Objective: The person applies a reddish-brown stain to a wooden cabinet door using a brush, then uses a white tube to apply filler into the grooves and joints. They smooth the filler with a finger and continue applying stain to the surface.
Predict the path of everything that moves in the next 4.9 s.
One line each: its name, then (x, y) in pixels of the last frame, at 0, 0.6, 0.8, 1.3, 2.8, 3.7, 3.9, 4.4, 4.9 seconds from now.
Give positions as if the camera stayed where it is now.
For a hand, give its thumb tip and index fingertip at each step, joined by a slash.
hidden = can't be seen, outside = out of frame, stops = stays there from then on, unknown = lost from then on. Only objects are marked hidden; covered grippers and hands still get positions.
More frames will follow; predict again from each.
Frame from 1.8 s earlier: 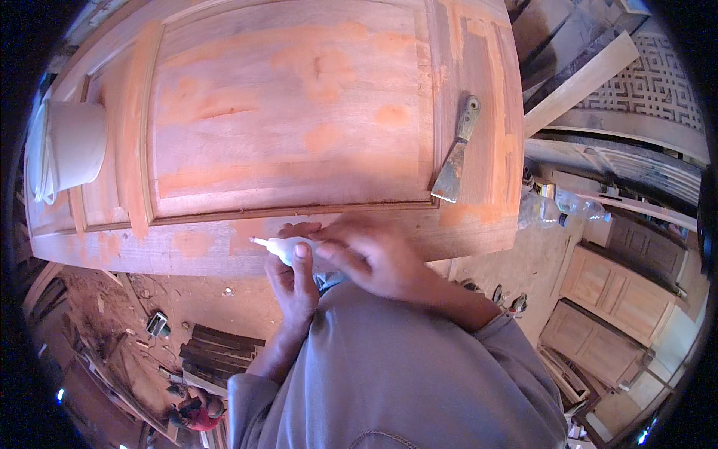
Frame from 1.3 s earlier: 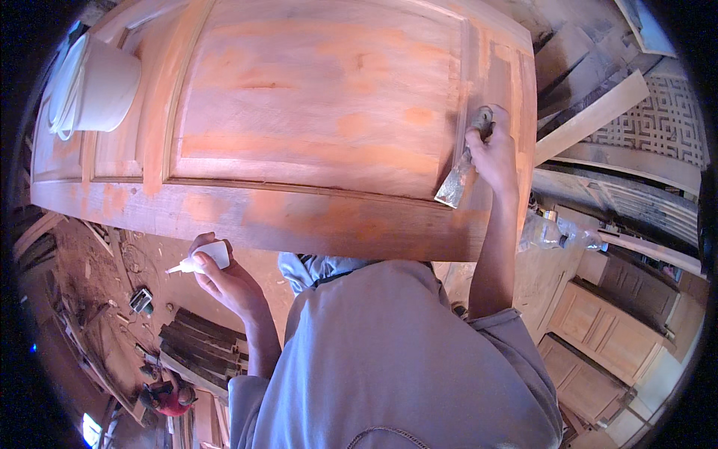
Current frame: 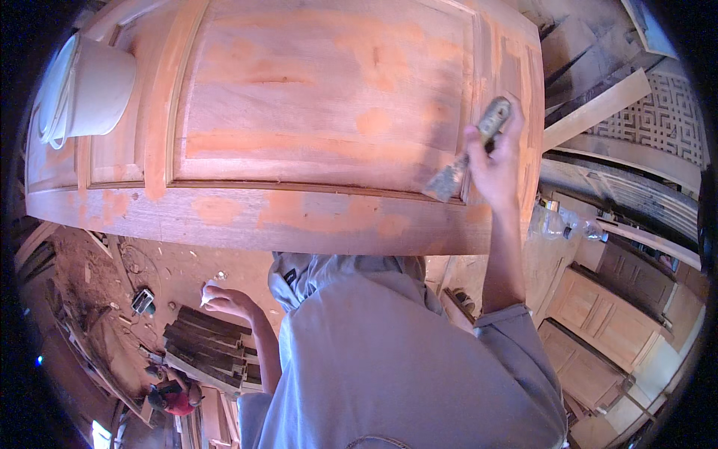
metal putty knife: (469, 149) (450, 151) (474, 153) (391, 127) (487, 197) (455, 236) stops
small white glue bottle: (210, 294) (190, 284) (177, 278) (166, 274) (162, 260) (115, 258) (160, 213) (234, 213) (211, 195)
small white bottle cap: (203, 303) (181, 293) (169, 286) (159, 282) (154, 265) (104, 278) (145, 220) (145, 224) (159, 203)
left hand: (205, 288)/(205, 285) (184, 279)/(188, 277) (171, 271)/(177, 269) (159, 268)/(163, 265) (156, 251)/(161, 249) (115, 256)/(111, 243) (156, 218)/(163, 188) (116, 251)/(154, 157) (102, 213)/(164, 129)
right hand: (470, 128)/(507, 97) (439, 121)/(459, 86) (468, 129)/(495, 102) (385, 98)/(416, 68) (503, 166)/(519, 141) (477, 227)/(501, 225) (295, 211)/(316, 167) (216, 226)/(217, 186) (182, 201)/(192, 192)

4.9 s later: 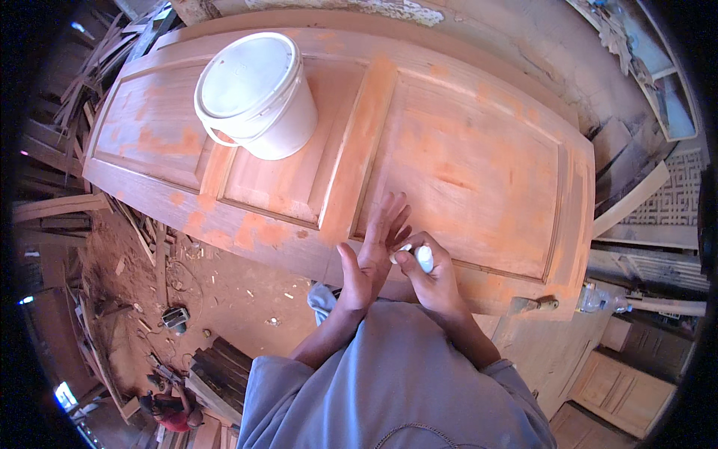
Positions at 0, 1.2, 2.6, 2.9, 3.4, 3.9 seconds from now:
small white glue bottle: (424, 258) (387, 272) (385, 234) stops
small white bottle cap: (398, 255) (341, 275) (285, 243) stops
left hand: (330, 244)/(389, 195) (355, 265)/(351, 263) (271, 247)/(276, 246) stops
right hand: (396, 256)/(398, 251) (371, 281)/(369, 259) (382, 235)/(388, 233) (384, 233)/(388, 230) stops

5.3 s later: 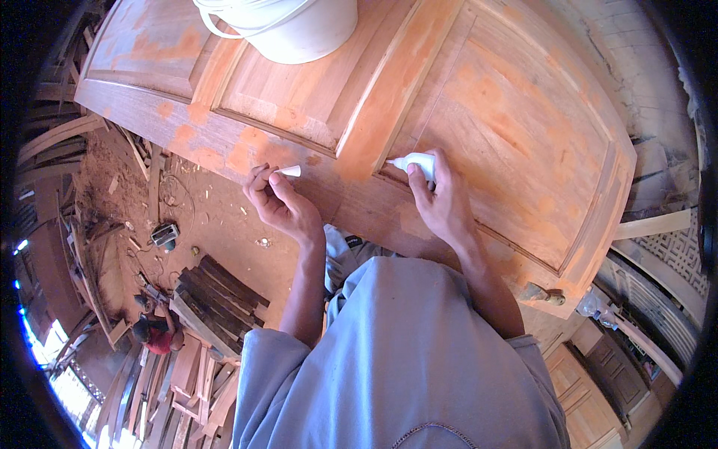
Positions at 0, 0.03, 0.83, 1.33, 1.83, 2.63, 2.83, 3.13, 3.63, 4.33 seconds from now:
small white glue bottle: (417, 165) (417, 164) (432, 136) (437, 124) (421, 151) (426, 140) (425, 137) (425, 127) (424, 123) (414, 143)
right hand: (412, 165)/(419, 162) (413, 163)/(419, 161) (427, 136)/(431, 135) (432, 123)/(436, 124) (417, 153)/(423, 147) (420, 145)/(425, 140) (419, 143)/(425, 138) (419, 135)/(429, 133) (417, 129)/(428, 125) (410, 145)/(419, 138)

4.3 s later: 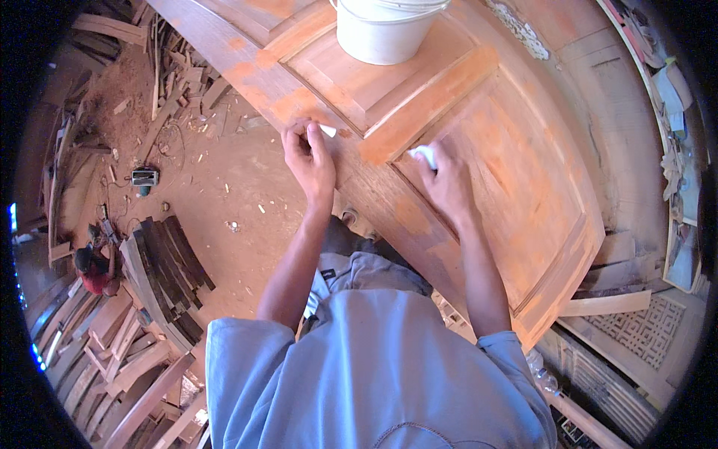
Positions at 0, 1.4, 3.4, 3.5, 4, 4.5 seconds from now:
small white glue bottle: (424, 155) (313, 249) (89, 153) (62, 146) hidden hidden
small white bottle cap: (328, 130) (275, 251) hidden hidden hidden hidden
left hand: (313, 126)/(315, 129) (257, 251)/(265, 247) (257, 337)/(263, 331) (279, 328)/(285, 321) (312, 291)/(318, 283) (392, 297)/(389, 306)
right hand: (422, 154)/(429, 153) (316, 247)/(309, 245) (104, 144)/(106, 151) (83, 142)/(84, 151) (255, 282)/(259, 277) (237, 290)/(237, 283)

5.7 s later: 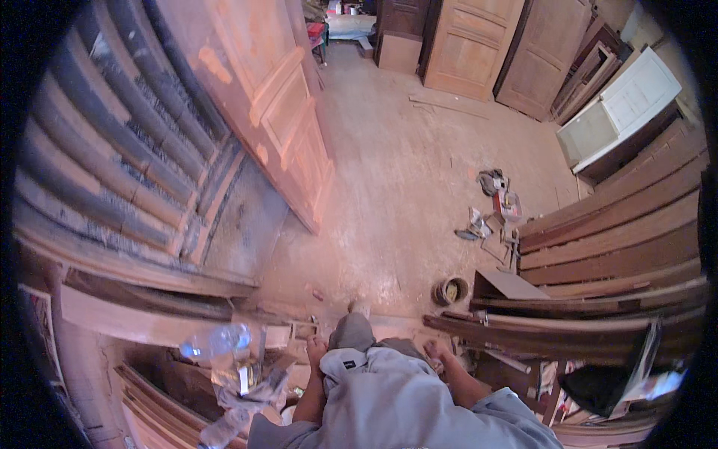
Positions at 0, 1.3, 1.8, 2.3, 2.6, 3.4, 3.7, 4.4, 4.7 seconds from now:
left hand: (319, 337)/(319, 338) (350, 124)/(350, 129) (350, 79)/(349, 82) (340, 55)/(340, 59) (321, 40)/(321, 43) (348, 19)/(349, 21) (355, 31)/(355, 32) (377, 42)/(379, 43) (384, 46)/(386, 48)
right hand: (424, 339)/(427, 343) (434, 133)/(434, 139) (416, 92)/(417, 96) (405, 46)/(406, 49) (386, 49)/(386, 51) (369, 22)/(370, 24) (373, 42)/(374, 43) (382, 41)/(383, 42) (381, 39)/(383, 41)

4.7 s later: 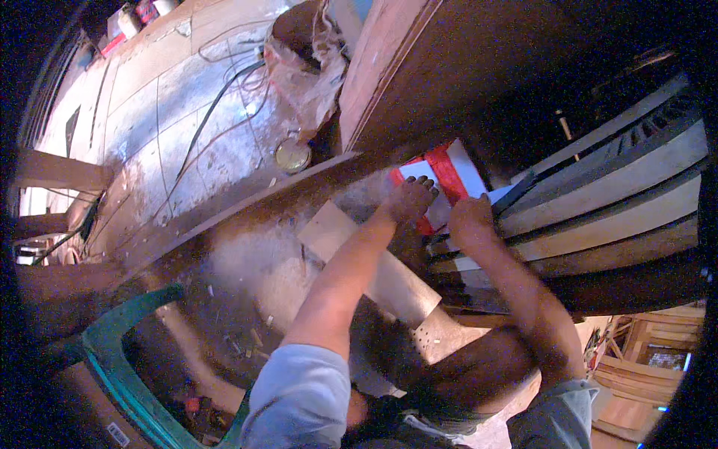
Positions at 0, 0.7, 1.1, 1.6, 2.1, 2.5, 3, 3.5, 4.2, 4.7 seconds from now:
red cardboard box: (442, 186) (442, 182) (437, 188) (427, 193) (437, 190) stops
left hand: (427, 200)/(431, 191) (420, 186)/(418, 167) (401, 191)/(400, 184) (389, 219)/(394, 195) (422, 214)/(421, 197) (419, 226)/(416, 198) (409, 227)/(413, 198) (402, 228)/(407, 197) (401, 232)/(404, 200) (397, 233)/(404, 198)
right hand: (447, 213)/(449, 212) (446, 207)/(446, 208) (445, 172)/(448, 170) (410, 165)/(414, 162) (450, 203)/(459, 198) (406, 176)/(429, 154) (410, 171)/(428, 162) (407, 179)/(414, 164) (417, 170)/(417, 158) (405, 171)/(422, 155)

